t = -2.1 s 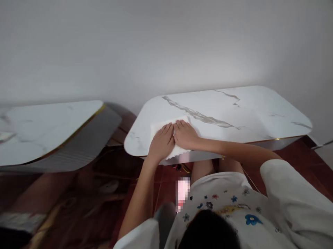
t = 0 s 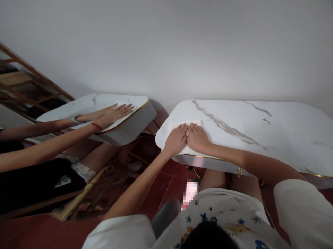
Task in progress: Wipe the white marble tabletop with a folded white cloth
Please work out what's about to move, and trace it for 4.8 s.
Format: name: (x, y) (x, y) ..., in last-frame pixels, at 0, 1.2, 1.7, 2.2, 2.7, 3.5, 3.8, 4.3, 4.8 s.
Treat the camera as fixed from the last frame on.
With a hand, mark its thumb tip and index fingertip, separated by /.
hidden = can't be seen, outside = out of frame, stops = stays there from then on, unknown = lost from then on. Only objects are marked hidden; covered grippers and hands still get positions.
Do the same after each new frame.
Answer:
folded white cloth: (186, 137) (208, 102) (210, 116) (208, 143) (220, 118) (229, 106) (232, 113) (231, 145) (245, 125)
left hand: (186, 135)/(189, 126) (208, 100)/(210, 99) (209, 113)/(213, 108) (210, 142)/(214, 131) (221, 115)/(223, 111) (231, 103)/(232, 100) (233, 112)/(235, 107) (233, 142)/(236, 132) (250, 122)/(251, 120)
right hand: (189, 135)/(189, 125) (211, 100)/(211, 97) (212, 114)/(214, 108) (214, 144)/(212, 131) (224, 117)/(222, 110) (233, 103)/(232, 99) (236, 112)/(235, 106) (238, 143)/(235, 131) (252, 123)/(249, 117)

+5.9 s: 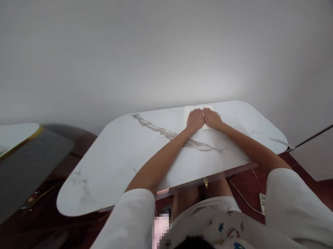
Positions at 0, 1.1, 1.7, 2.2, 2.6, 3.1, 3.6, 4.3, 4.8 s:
folded white cloth: (200, 117) (219, 125) (212, 107) (226, 123) (248, 149) (242, 124) (226, 106) (259, 122) (243, 145)
left hand: (202, 116)/(203, 112) (221, 122)/(222, 119) (216, 105)/(216, 104) (232, 121)/(232, 115) (254, 147)/(252, 136) (248, 122)/(247, 118) (232, 104)/(230, 103) (266, 120)/(264, 115) (249, 143)/(247, 133)
right hand: (204, 116)/(202, 110) (223, 123)/(220, 117) (217, 105)/(214, 102) (232, 121)/(229, 113) (255, 146)/(249, 135) (248, 122)/(243, 115) (232, 104)/(227, 101) (266, 121)/(260, 115) (250, 142)/(246, 132)

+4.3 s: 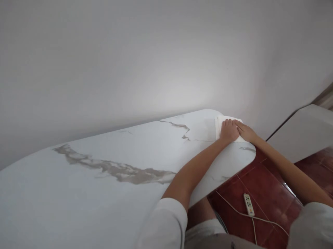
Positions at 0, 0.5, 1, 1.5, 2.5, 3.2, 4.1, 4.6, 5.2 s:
folded white cloth: (231, 129) (217, 160) outside outside (61, 159) outside (78, 155) (117, 139) (87, 210)
left hand: (236, 128)/(233, 122) (221, 159)/(219, 146) outside/(82, 220) outside (54, 159)/(70, 147) outside (73, 153)/(82, 148) (112, 137)/(118, 133) (79, 213)/(87, 187)
right hand: (236, 127)/(231, 122) (223, 156)/(218, 145) outside/(82, 219) outside (59, 156)/(66, 144) outside (82, 150)/(82, 142) (117, 137)/(119, 129) (89, 209)/(92, 185)

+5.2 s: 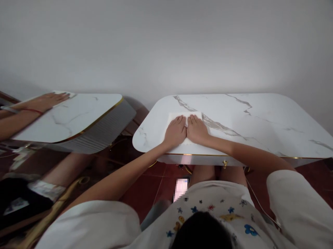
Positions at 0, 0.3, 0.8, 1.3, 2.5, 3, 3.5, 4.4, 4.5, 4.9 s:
folded white cloth: (186, 127) (199, 140) (207, 113) (210, 97) (230, 138) (225, 107) (233, 99) (251, 138) (262, 138) (263, 118)
left hand: (184, 126)/(186, 118) (199, 139)/(199, 127) (208, 109)/(209, 110) (211, 94)/(211, 95) (235, 134)/(234, 124) (228, 105)/(228, 104) (238, 95)/(236, 94) (256, 135)/(255, 125) (266, 135)/(263, 124) (268, 115)/(266, 112)
right hand: (188, 126)/(189, 117) (204, 138)/(202, 127) (212, 110)/(210, 105) (214, 93)/(212, 92) (237, 133)/(235, 123) (230, 104)/(227, 102) (239, 95)/(235, 93) (260, 134)/(256, 125) (270, 134)/(265, 124) (270, 115)/(264, 108)

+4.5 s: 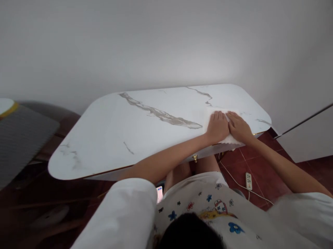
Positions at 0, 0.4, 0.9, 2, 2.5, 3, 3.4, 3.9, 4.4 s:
folded white cloth: (224, 126) (223, 107) (203, 90) (235, 120) (240, 108) (220, 92) (232, 93) (251, 110) (223, 131)
left hand: (226, 123)/(223, 113) (226, 104)/(224, 101) (206, 87)/(205, 86) (238, 117)/(235, 109) (243, 105)/(240, 101) (225, 88)/(221, 87) (236, 88)/(233, 87) (256, 107)/(252, 103) (227, 128)/(224, 118)
right hand: (228, 121)/(224, 113) (228, 104)/(223, 98) (209, 87)/(205, 84) (241, 116)/(236, 109) (245, 104)/(240, 99) (226, 88)/(221, 85) (237, 89)/(234, 86) (257, 107)/(253, 102) (229, 127)/(225, 116)

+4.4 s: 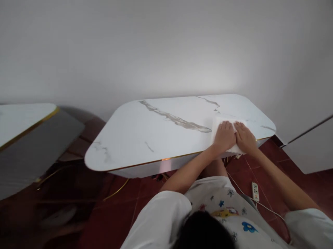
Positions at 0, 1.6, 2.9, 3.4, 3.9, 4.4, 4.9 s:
folded white cloth: (230, 135) (137, 106) (150, 131) (148, 109) (167, 104) (155, 128) (178, 136)
left hand: (234, 132)/(231, 123) (135, 101)/(139, 99) (148, 129)/(150, 121) (147, 106)/(151, 103) (166, 101)/(169, 99) (153, 126)/(155, 118) (177, 133)/(178, 124)
right hand: (236, 132)/(232, 122) (136, 100)/(137, 100) (153, 127)/(151, 121) (150, 105)/(150, 103) (169, 101)/(169, 98) (157, 125)/(157, 117) (181, 132)/(178, 123)

